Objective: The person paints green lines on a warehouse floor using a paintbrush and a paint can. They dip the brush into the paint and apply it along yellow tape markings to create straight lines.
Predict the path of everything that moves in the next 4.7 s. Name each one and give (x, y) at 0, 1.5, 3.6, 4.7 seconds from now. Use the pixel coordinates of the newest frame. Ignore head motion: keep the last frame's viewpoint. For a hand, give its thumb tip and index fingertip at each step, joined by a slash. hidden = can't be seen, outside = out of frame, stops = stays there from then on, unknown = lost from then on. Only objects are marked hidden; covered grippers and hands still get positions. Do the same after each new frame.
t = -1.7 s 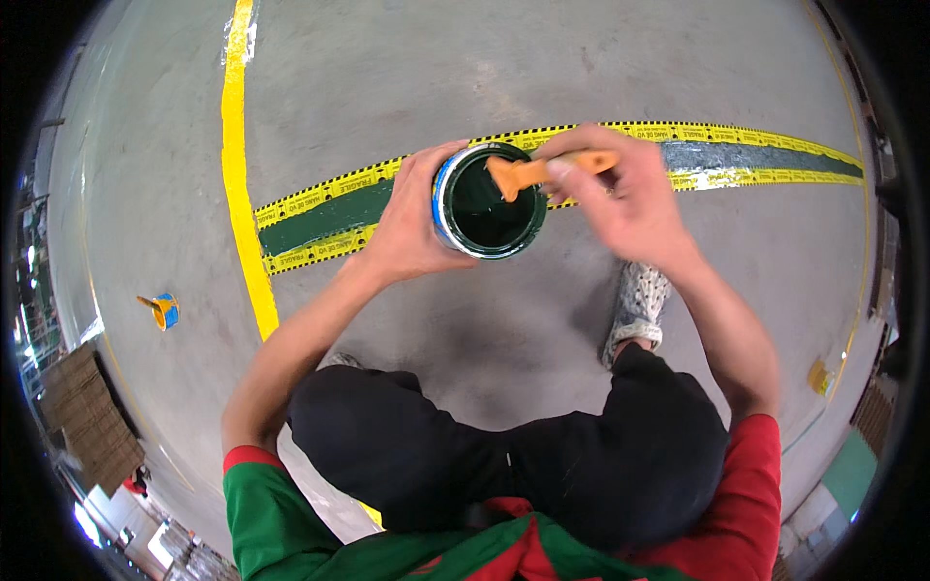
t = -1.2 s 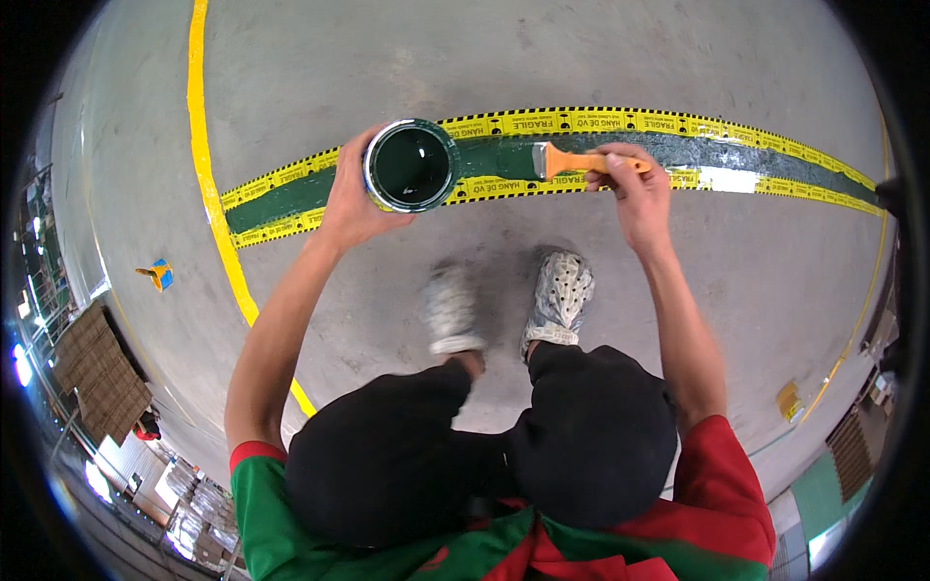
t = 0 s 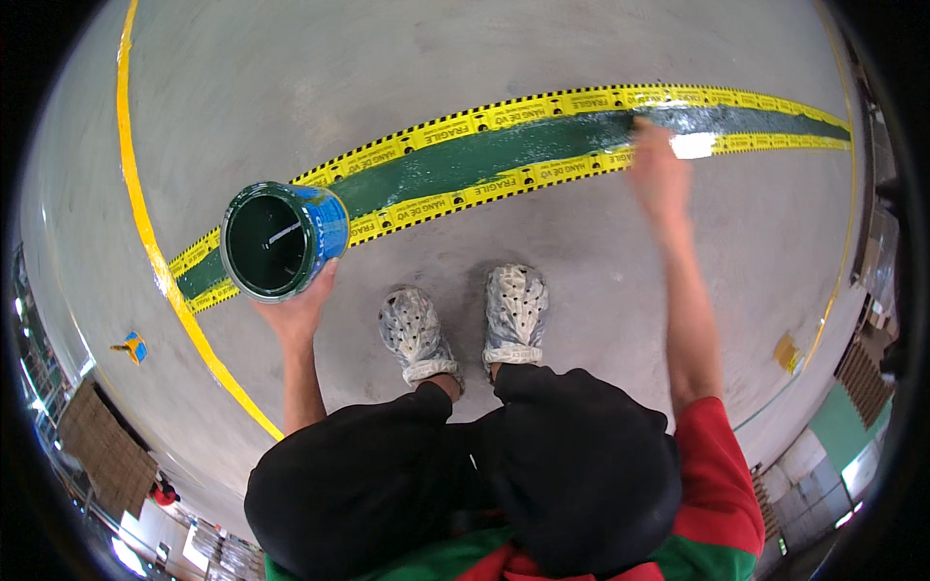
blue can of green paint: (283, 240) (332, 178) (640, 65) (764, 100)
orange-handled paintbrush: (639, 126) (733, 129) (749, 135) (820, 149)
left hand: (329, 262)/(258, 232) (378, 218)/(287, 153) (660, 119)/(631, 53) (762, 148)/(745, 59)
right hand: (627, 155)/(626, 135) (742, 130)/(743, 129) (754, 141)/(744, 141) (835, 158)/(831, 153)

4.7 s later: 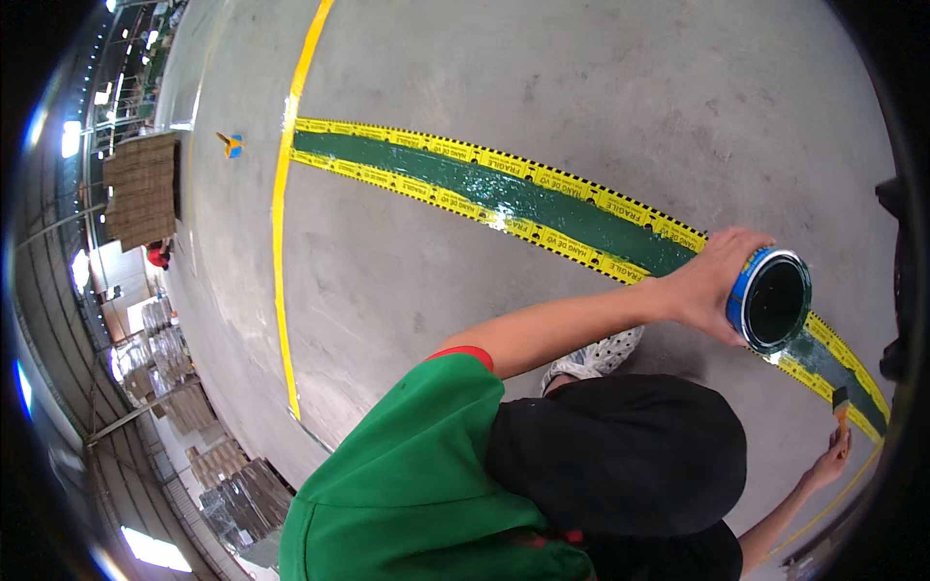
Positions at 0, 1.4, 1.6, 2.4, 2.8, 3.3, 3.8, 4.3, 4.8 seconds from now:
blue can of green paint: (769, 299) (792, 276) (813, 304) (808, 317) (816, 366) (806, 341) (820, 311) (823, 298) (848, 269)
orange-handled paintbrush: (841, 414) (820, 365) (859, 408) (863, 409) (842, 396) (834, 385) (805, 357) (863, 401) (790, 343)
left hand: (737, 343)/(773, 246) (772, 327)/(788, 269) (795, 344)/(816, 280) (792, 350)/(818, 289) (792, 376)/(838, 338) (784, 356)/(826, 314) (800, 342)/(832, 283) (805, 332)/(831, 271) (830, 309)/(852, 242)
right hand: (846, 432)/(848, 425) (824, 377)/(823, 371) (857, 410)/(859, 406) (865, 416)/(865, 413) (841, 407)/(847, 397) (845, 403)/(843, 395) (794, 379)/(812, 359) (857, 402)/(861, 398) (796, 360)/(796, 351)

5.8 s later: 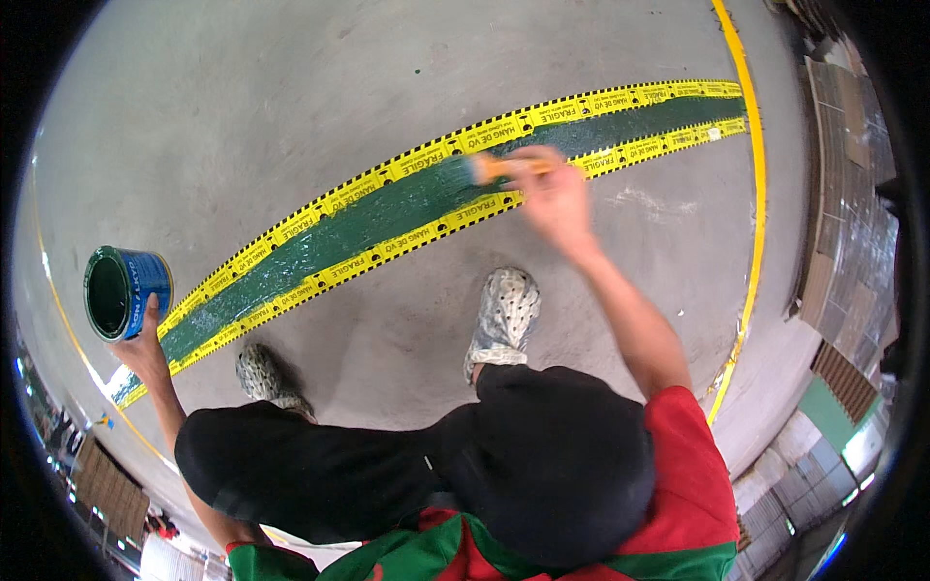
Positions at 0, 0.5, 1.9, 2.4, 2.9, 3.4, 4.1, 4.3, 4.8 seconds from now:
blue can of green paint: (126, 292) (201, 174) (279, 159) (372, 134) (550, 149) (491, 122) (492, 90) (483, 96) (475, 102)
orange-handled paintbrush: (494, 168) (488, 175) (666, 118) (601, 171) (600, 140) (655, 127) (593, 139) (714, 117) (670, 136)
left hand: (149, 295)/(121, 288) (233, 197)/(195, 177) (330, 205)/(270, 149) (403, 197)/(320, 97) (524, 203)/(514, 81) (494, 171)/(459, 77) (535, 151)/(465, 70) (523, 157)/(454, 75) (501, 150)/(468, 96)
right hand: (513, 165)/(511, 160) (488, 219)/(481, 197) (658, 134)/(660, 119) (656, 198)/(641, 176) (655, 142)/(643, 124) (686, 123)/(679, 119) (615, 141)/(608, 131) (728, 118)/(724, 116) (693, 144)/(689, 134)

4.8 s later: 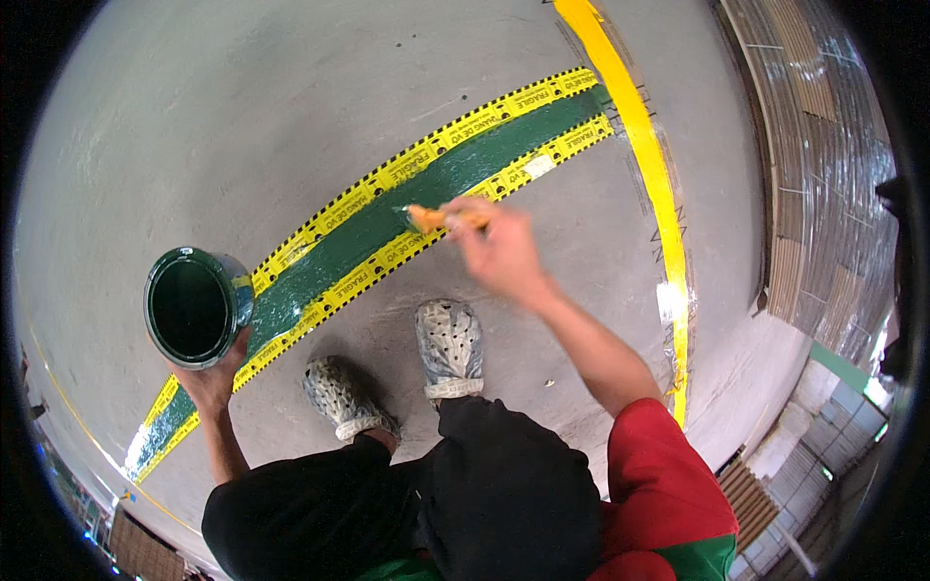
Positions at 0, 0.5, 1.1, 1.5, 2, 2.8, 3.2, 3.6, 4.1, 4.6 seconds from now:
blue can of green paint: (198, 306) (200, 308) (204, 293) (211, 276) hidden hidden hidden hidden hidden hidden
orange-handled paintbrush: (430, 218) (623, 96) (480, 157) (372, 234) (670, 104) hidden hidden hidden hidden hidden
left hand: (232, 331)/(192, 306) (235, 330)/(195, 307) (243, 322)/(180, 290) (256, 311)/(163, 282) unknown
right hand: (472, 213)/(467, 199) (621, 100)/(622, 94) (474, 193)/(472, 177) (400, 235)/(385, 222) (711, 114)/(705, 104) unknown

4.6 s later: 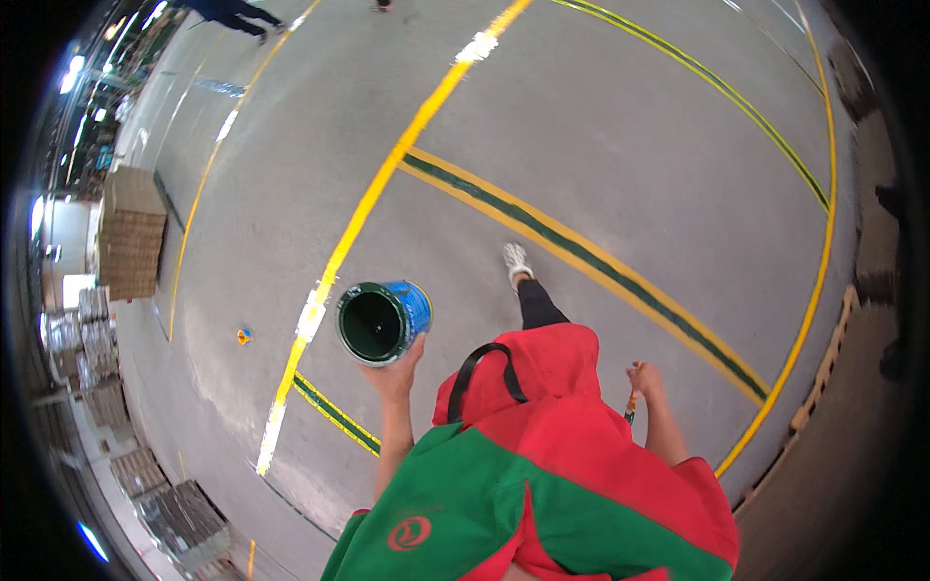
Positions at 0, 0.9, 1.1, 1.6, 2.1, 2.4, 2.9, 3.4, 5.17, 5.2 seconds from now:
blue can of green paint: (382, 321) (239, 223) (226, 205) (204, 150) (200, 91) (214, 54) (233, 13) (235, 6) (217, 12) (217, 13)
orange-handled paintbrush: (632, 404) (495, 206) hidden hidden hidden hidden (277, 34) (267, 69) (215, 66) (212, 70)
left hand: (421, 337)/(369, 314) (259, 218)/(226, 234) (243, 199)/(215, 216) (216, 142)/(194, 159) (209, 85)/(192, 98) (218, 57)/(207, 58) (231, 22)/(234, 10) (230, 16)/(238, 0) (207, 25)/(225, 2) (207, 26)/(225, 3)
right hand: (629, 367)/(635, 366) (467, 204)/(482, 200) (447, 199)/(463, 199) (367, 127)/(376, 126) (317, 70)/(326, 67) (324, 59)/(331, 62) (289, 21)/(287, 29) (272, 65)/(270, 69) (216, 60)/(227, 58) (213, 64)/(225, 61)

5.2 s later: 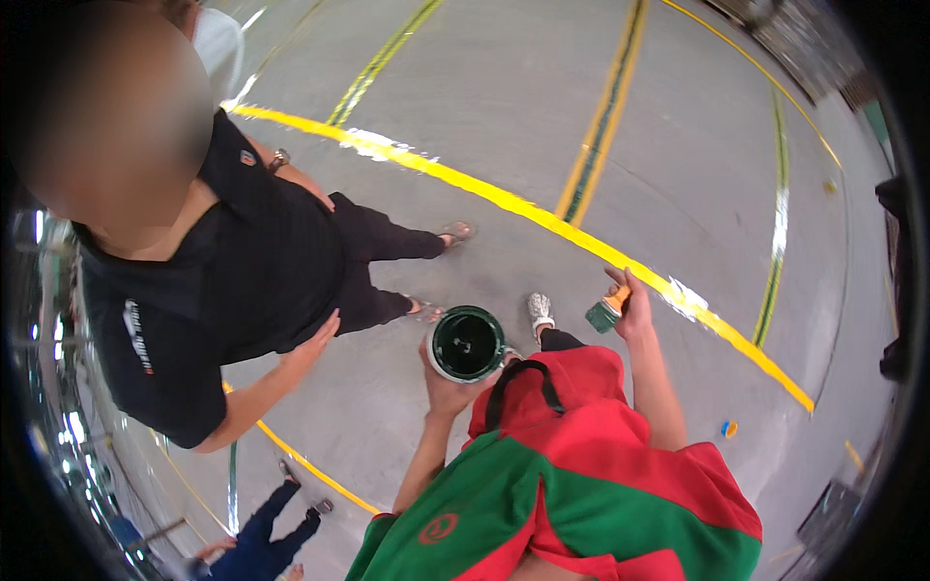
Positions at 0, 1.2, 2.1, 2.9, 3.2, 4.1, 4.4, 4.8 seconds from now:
blue can of green paint: (465, 344) (715, 199) (669, 119) (613, 225) (600, 224) (617, 258) stops
orange-handled paintbrush: (613, 305) (784, 173) (676, 100) (613, 205) (600, 200) (580, 216) (585, 207) (600, 165)
left hand: (498, 369)/(439, 324) (727, 226)/(704, 175) (685, 130)/(652, 113) (627, 226)/(600, 232) (614, 223)/(588, 232) (631, 246)/(610, 269) (632, 246)/(612, 268) (629, 245)/(611, 257)
right hand: (627, 265)/(604, 267) (797, 165)/(781, 162) (690, 102)/(681, 95) (612, 185)/(608, 188) (596, 180)/(593, 185) (582, 209)/(580, 207) (584, 205)/(582, 203) (600, 164)/(598, 163)

